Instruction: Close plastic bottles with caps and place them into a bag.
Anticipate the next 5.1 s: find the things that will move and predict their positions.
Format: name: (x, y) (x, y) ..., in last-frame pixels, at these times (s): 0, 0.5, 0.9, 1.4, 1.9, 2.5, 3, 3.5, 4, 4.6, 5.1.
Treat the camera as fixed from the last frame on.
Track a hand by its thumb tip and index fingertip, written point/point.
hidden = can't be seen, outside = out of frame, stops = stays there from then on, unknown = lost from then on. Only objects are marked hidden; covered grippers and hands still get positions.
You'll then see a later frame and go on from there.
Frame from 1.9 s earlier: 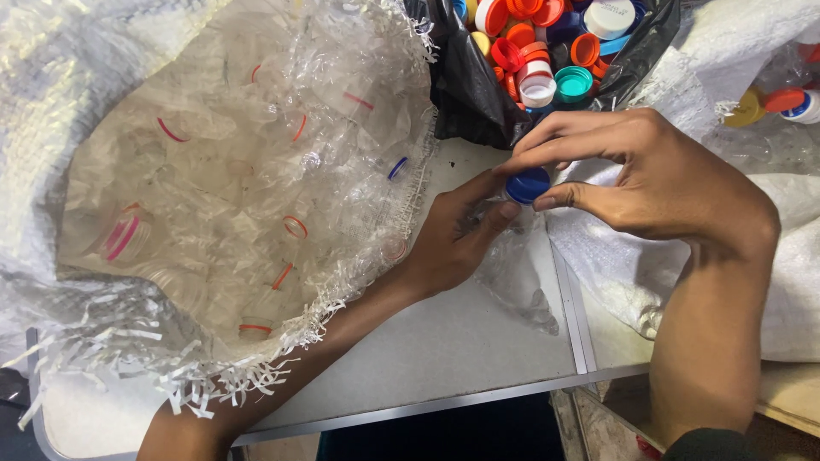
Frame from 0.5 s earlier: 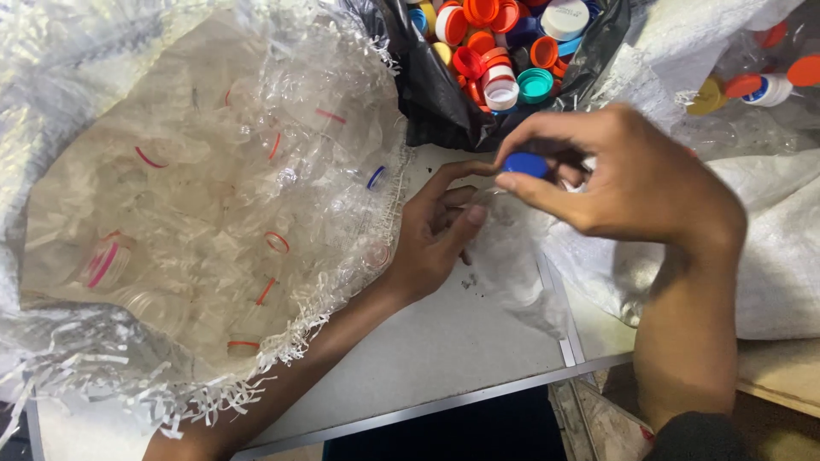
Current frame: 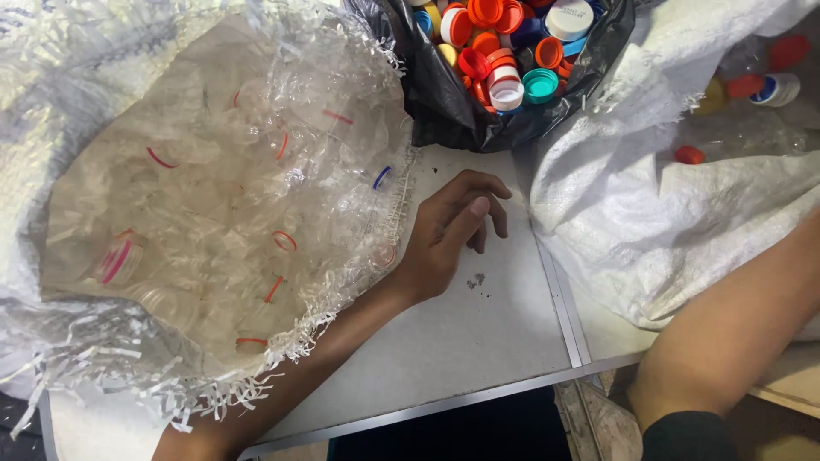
clear plastic bottle: (584, 223) (654, 176) (721, 133) stops
blue bottle cap: (582, 163) (631, 157) (673, 151) stops
clear bottle with blue neck ring: (338, 151) (338, 151) (338, 151) (333, 153) (362, 140) (449, 150) (463, 130) (579, 142) (640, 162) (503, 211) (469, 213)
left hand: (482, 202)/(503, 197) (499, 233)/(511, 225) (498, 295)/(496, 283) (493, 290)/(496, 274) (494, 285)/(494, 269) (468, 241)/(472, 250) (475, 280)/(483, 237) (504, 247)/(475, 256) (530, 262)/(479, 256) (506, 271)/(460, 173) (471, 238)/(464, 159)

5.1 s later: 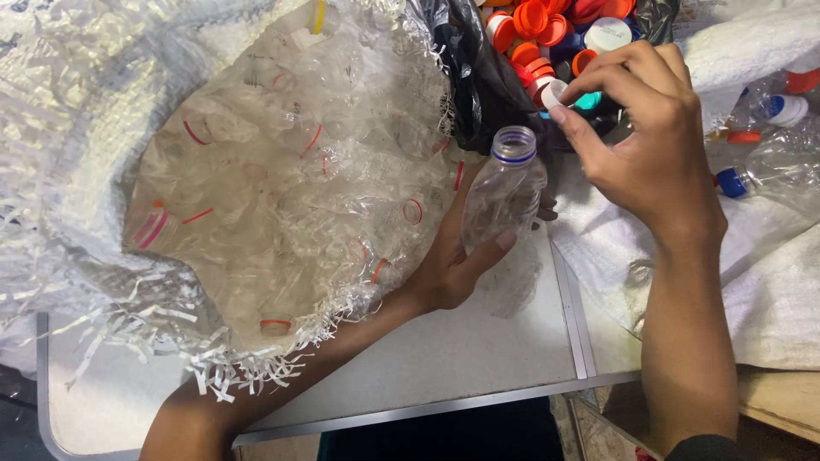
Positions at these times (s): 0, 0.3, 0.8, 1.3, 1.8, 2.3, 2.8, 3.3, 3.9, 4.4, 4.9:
clear bottle with blue neck ring: (505, 220) (514, 242) (515, 250) (516, 254) (517, 254) (516, 255) (518, 257) (518, 257) (509, 260) (509, 266) (507, 270)
white bottle cap: (555, 95) (586, 101) (579, 98) stops
blue bottle cap: hidden hidden hidden hidden hidden (562, 60) (611, 43) (603, 39) (536, 169) (548, 180) (551, 185)
left hand: (511, 245)/(510, 167) (507, 222)/(515, 169) (497, 208)/(537, 177) (499, 214)/(517, 175) (503, 214)/(521, 177) (506, 215)/(526, 179) (507, 217)/(529, 182) (508, 216)/(530, 179) (497, 210)/(525, 180) (511, 215)/(544, 189) (530, 228)/(558, 210)
right hand: (560, 117)/(572, 102) (572, 114)/(601, 72) (599, 87)/(621, 31) (608, 93)/(622, 61) (612, 94)/(625, 72) (572, 97)/(586, 82) (606, 64)/(628, 21) (599, 67)/(629, 38) (557, 187)/(529, 156) (559, 191)/(532, 166) (544, 196)/(542, 173)

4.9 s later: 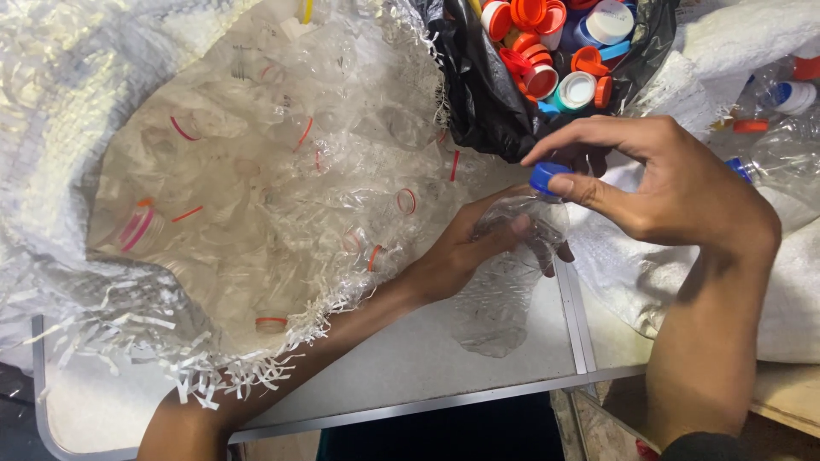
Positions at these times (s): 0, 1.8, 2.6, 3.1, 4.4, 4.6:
clear bottle with blue neck ring: (506, 266) (803, 168) hidden hidden (756, 125) (756, 125)
blue bottle cap: (551, 178) outside (720, 130) hidden (708, 160) (708, 160)
clear bottle with orange neck ring: (374, 218) (374, 218) (374, 218) (374, 218) (439, 198) (514, 161)
left hand: (529, 224)/(559, 204) (565, 258)/(596, 215) (553, 253)/(574, 203) (541, 243)/(561, 221) (541, 307)/(517, 316) (536, 292)/(529, 297)
right hand: (543, 190)/(541, 166) (809, 139)/outside (751, 133)/(779, 95) (786, 76)/(770, 44) (466, 234)/(459, 178) (524, 196)/(516, 129)

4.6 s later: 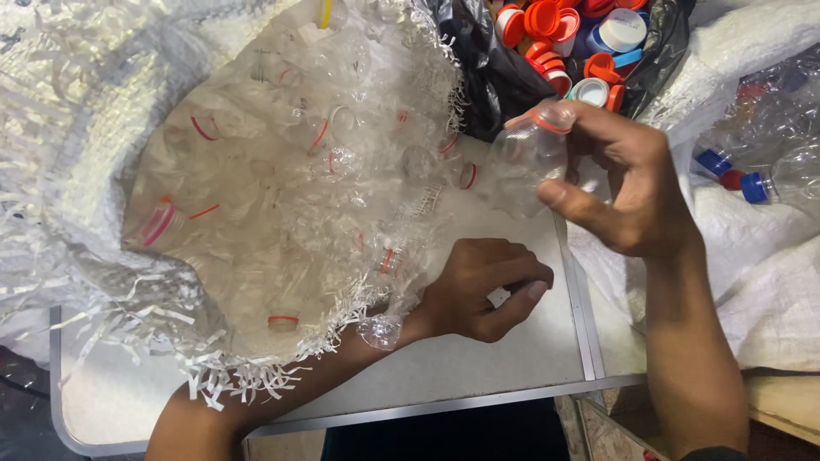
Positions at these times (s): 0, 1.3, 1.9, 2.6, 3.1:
clear bottle with orange neck ring: (523, 164) (513, 227) (516, 249) (517, 251) (502, 237)
orange bottle cap: (615, 99) (620, 100) (526, 198) stops
left hand: (543, 292)/(536, 298) (537, 222)/(529, 176) (532, 240)/(530, 199) (533, 238)/(533, 203) (529, 242)/(520, 203)
right hand: (534, 197)/(526, 131) (630, 104)/(646, 68) (541, 218)/(524, 180) (513, 211)/(551, 201) (503, 206)/(552, 220)

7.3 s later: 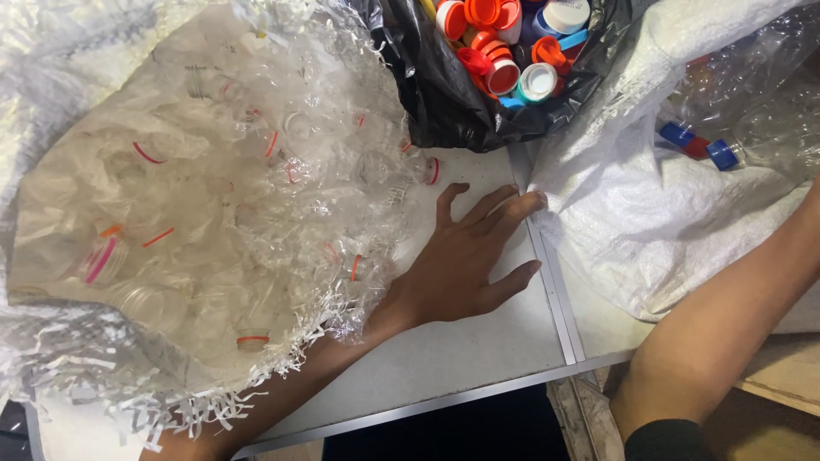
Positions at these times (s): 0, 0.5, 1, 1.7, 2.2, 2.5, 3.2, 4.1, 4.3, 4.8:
clear bottle with red neck ring: (393, 166) (393, 166) (393, 166) (390, 175) (460, 163) (485, 196) (493, 271) (494, 226) (472, 205) (463, 204)
red bottle cap: hidden hidden hidden hidden hidden hidden hidden (558, 88) (516, 168) (499, 161)
left hand: (536, 270)/(536, 200) (532, 271)/(531, 200) (529, 278)/(534, 218) (522, 319)/(513, 308) (501, 254)/(486, 234) (509, 249)/(474, 180) (528, 306)/(523, 227) (527, 256)/(499, 178) (506, 224)/(478, 154) (483, 218)/(465, 149)

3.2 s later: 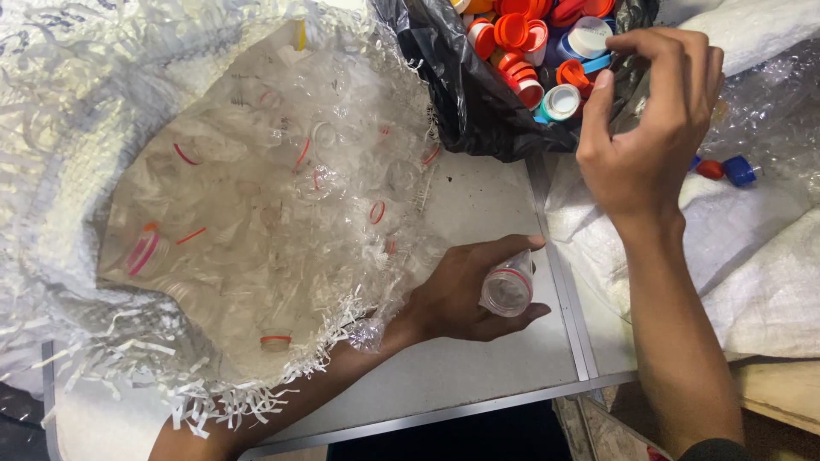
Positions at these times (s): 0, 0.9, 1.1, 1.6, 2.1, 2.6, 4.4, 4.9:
clear bottle with red neck ring: (507, 279) (511, 235) (491, 214) (482, 212) (492, 216) (488, 222) hidden hidden
red bottle cap: hidden (582, 106) (537, 180) (521, 172) (537, 178) (527, 185) hidden outside
left hand: (540, 314)/(538, 238) (542, 266)/(518, 189) (523, 234)/(501, 165) (499, 227)/(488, 159) (492, 227)/(499, 168) (489, 224)/(497, 166) (518, 240)/(513, 199) (517, 241)/(522, 214)
right hand: (615, 100)/(619, 67) (581, 128)/(590, 70) (547, 203)/(538, 153) (524, 194)/(531, 154) (507, 167)/(556, 192) (500, 182)/(558, 194) unknown

